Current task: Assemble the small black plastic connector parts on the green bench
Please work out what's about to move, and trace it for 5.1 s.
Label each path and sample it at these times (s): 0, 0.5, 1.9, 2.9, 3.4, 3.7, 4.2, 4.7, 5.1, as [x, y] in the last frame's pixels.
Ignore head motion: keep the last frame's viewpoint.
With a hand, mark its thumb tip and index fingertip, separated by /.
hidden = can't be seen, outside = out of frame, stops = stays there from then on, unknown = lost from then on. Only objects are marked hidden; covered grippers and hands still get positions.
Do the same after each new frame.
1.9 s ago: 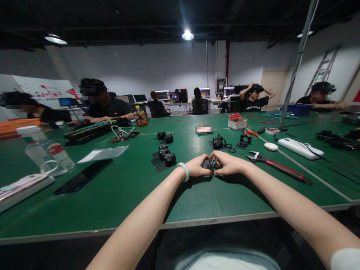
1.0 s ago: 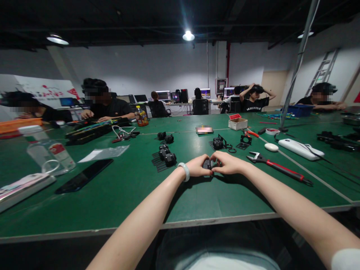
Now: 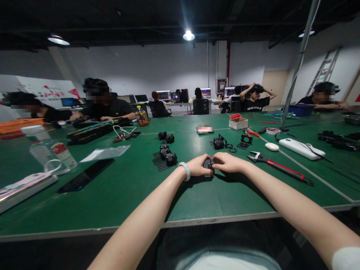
right hand: [214, 167]/[213, 165] [216, 172]/[212, 160] [215, 168]/[213, 163] [214, 163]/[213, 165] [214, 160]/[217, 167] [214, 160]/[216, 166] [215, 170]/[213, 161] [214, 168]/[213, 162] [214, 167]/[214, 162]

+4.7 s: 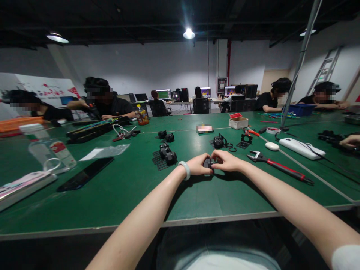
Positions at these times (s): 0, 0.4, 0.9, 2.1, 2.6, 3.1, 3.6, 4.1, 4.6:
right hand: [214, 167]/[213, 161] [214, 166]/[214, 162] [214, 164]/[214, 162] [213, 161]/[212, 163] [217, 150]/[215, 157] outside [200, 268]/[203, 266] [209, 262]/[209, 256] [215, 155]/[213, 153]

